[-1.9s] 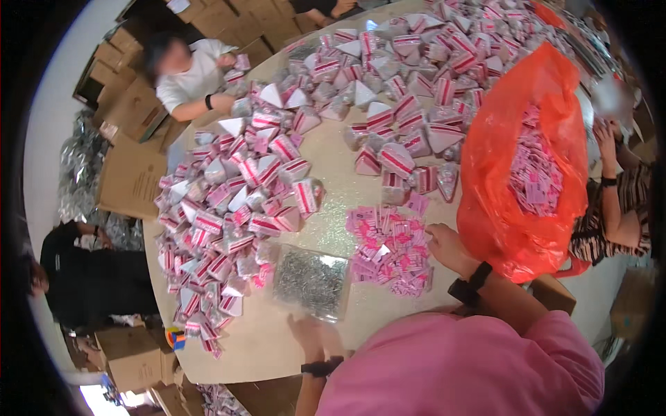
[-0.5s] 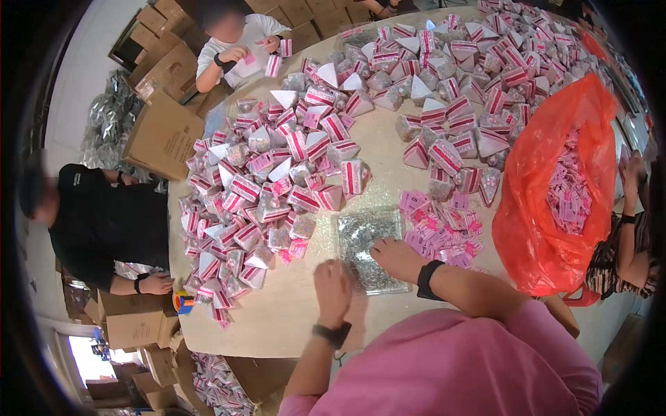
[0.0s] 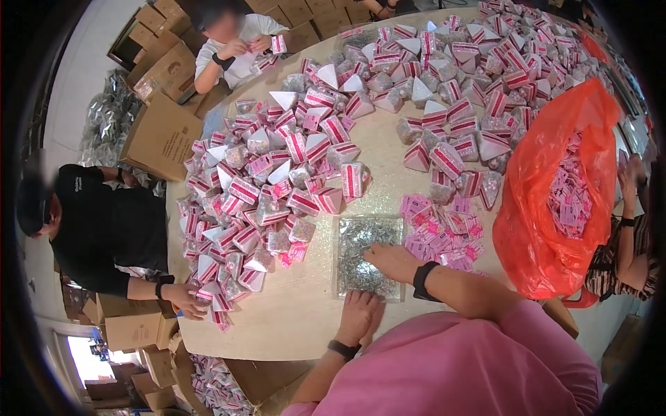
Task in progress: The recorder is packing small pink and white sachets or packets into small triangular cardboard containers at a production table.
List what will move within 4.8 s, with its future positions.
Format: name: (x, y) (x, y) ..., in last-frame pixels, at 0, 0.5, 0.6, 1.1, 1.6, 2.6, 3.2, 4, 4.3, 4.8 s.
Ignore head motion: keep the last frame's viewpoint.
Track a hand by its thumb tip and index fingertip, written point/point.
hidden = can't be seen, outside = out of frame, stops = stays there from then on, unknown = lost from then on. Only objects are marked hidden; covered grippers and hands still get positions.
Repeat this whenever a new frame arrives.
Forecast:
pink paper tags: hidden hidden hidden hidden hidden hidden (467, 231) (476, 238) (463, 242) (451, 255)
left hand: (375, 308)/(378, 299) (354, 298)/(358, 289) (356, 299)/(359, 290) (354, 282)/(352, 272) (361, 264)/(364, 266) (456, 233)/(455, 228) (464, 226)/(461, 220) (463, 233)/(462, 241) (447, 238)/(445, 245) (435, 249)/(434, 256)
right hand: (383, 263)/(374, 258) (373, 254)/(374, 252) (380, 252)/(379, 250) (370, 248)/(375, 248) (364, 249)/(371, 250) (490, 266)/(488, 265) (493, 279)/(490, 279) (491, 258)/(490, 257) (490, 263)/(486, 264) (466, 269)/(464, 270)

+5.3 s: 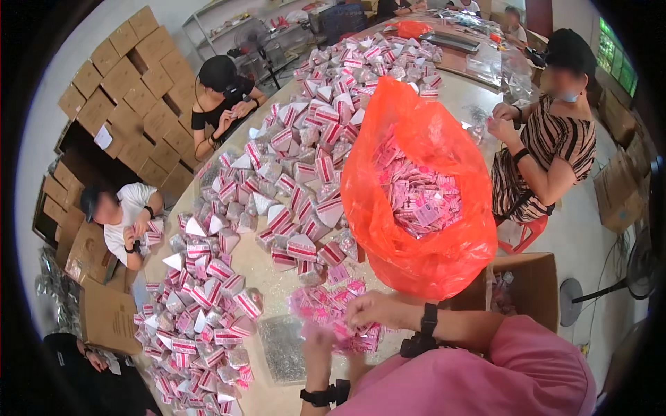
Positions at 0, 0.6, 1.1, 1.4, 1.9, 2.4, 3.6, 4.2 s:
left hand: (330, 332)/(329, 331) (342, 337)/(344, 337) (339, 332)/(344, 336) (342, 334)/(346, 336) (341, 338)/(336, 337) (337, 340)/(335, 343) (340, 341)/(346, 350) (334, 350)/(340, 355)
right hand: (353, 323)/(353, 325) (348, 340)/(350, 342) (354, 322)/(353, 323) (346, 327)/(346, 330) (342, 321)/(344, 327) (339, 332)/(342, 337) (354, 348)/(352, 345) (350, 323)/(345, 319)

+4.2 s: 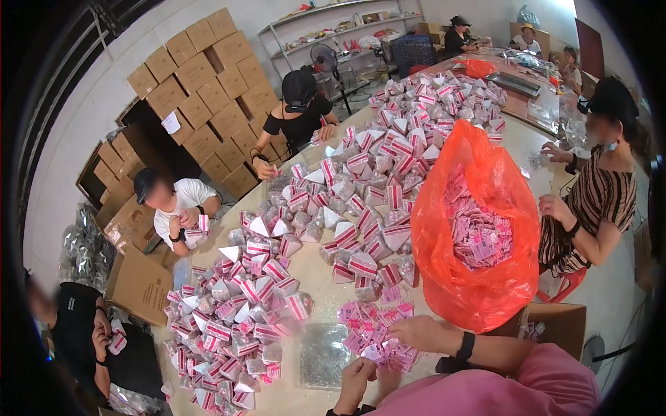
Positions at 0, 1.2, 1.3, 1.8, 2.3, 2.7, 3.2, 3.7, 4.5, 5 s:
left hand: (372, 363)/(376, 369) (370, 382)/(373, 385) (371, 382)/(374, 385) (370, 384)/(373, 387) (369, 384)/(372, 387) (381, 386)/(385, 387) (377, 398)/(381, 392) (404, 389)/(399, 384) (402, 283)/(386, 267) (403, 274)/(391, 272)
right hand: (397, 338)/(392, 334) (401, 322)/(400, 327) (402, 327)/(401, 333) (389, 232)/(391, 244) (408, 320)/(404, 325) (418, 353)/(416, 357) (425, 327)/(425, 333) (437, 335)/(436, 340) (458, 281)/(446, 290) (461, 279)/(446, 291)

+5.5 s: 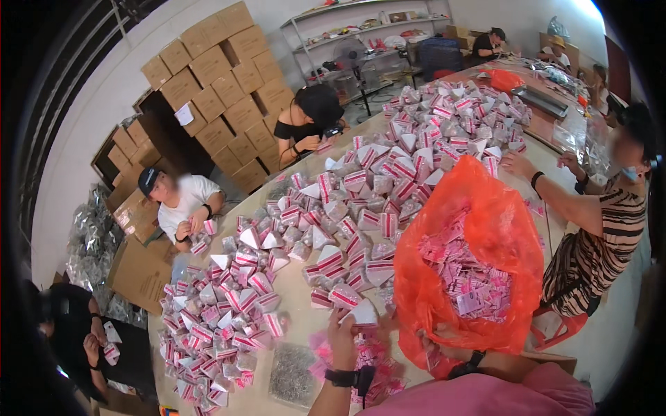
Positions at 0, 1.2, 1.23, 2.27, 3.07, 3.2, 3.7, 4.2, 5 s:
triangular packet of colorful beads: (361, 314) (360, 342) (359, 342) (350, 323) (357, 325) (356, 324) (354, 322) (357, 328) hidden
left hand: (350, 318)/(350, 313) (370, 352)/(349, 333) (375, 351)/(349, 332) (354, 339)/(339, 318) (365, 340)/(342, 322) (367, 338)/(341, 321) (370, 330)/(341, 319) (373, 337)/(342, 324) (326, 362)/(321, 356)
right hand: (431, 329)/(421, 334) (390, 326)/(380, 332) (389, 326)/(376, 332) (386, 342)/(377, 334) (384, 341)/(380, 334) (385, 339)/(381, 332) (384, 334)/(385, 330) (380, 331)/(375, 317) (384, 351)/(381, 350)

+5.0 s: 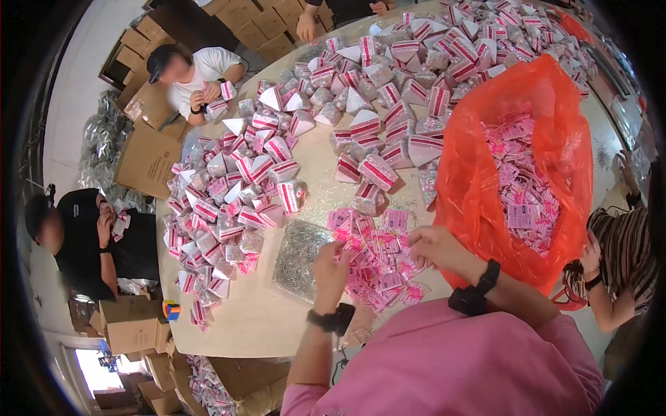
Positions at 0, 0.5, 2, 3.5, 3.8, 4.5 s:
left hand: (343, 251)/(337, 243) (394, 225)/(393, 211) (284, 261)/(284, 259) (363, 262)/(365, 265) (302, 262)/(301, 262) (343, 252)/(346, 257)
right hand: (414, 248)/(410, 247) (431, 250)/(425, 248) (437, 245)/(431, 245) (397, 240)/(392, 237) (404, 237)/(401, 238) (408, 240)/(406, 241)

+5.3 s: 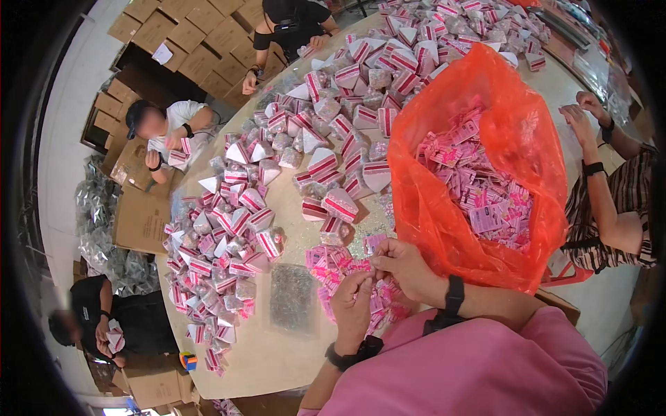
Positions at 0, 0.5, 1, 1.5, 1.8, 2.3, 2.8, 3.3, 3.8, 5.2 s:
left hand: (368, 280)/(370, 274) (359, 277)/(357, 276) (366, 280)/(365, 267) (361, 286)/(359, 286) (365, 279)/(362, 281) (362, 275)/(365, 283) (364, 272)/(368, 280) (361, 270)/(368, 277) (379, 289)/(380, 294) (383, 285)/(380, 288)
right hand: (374, 259)/(376, 257) (372, 270)/(367, 264) (370, 279)/(371, 287) (371, 287)/(369, 289) (368, 287)/(363, 277) (371, 280)/(369, 274) (374, 276)/(374, 276) (379, 271)/(374, 268) (394, 252)/(394, 258) (397, 253)/(395, 254)

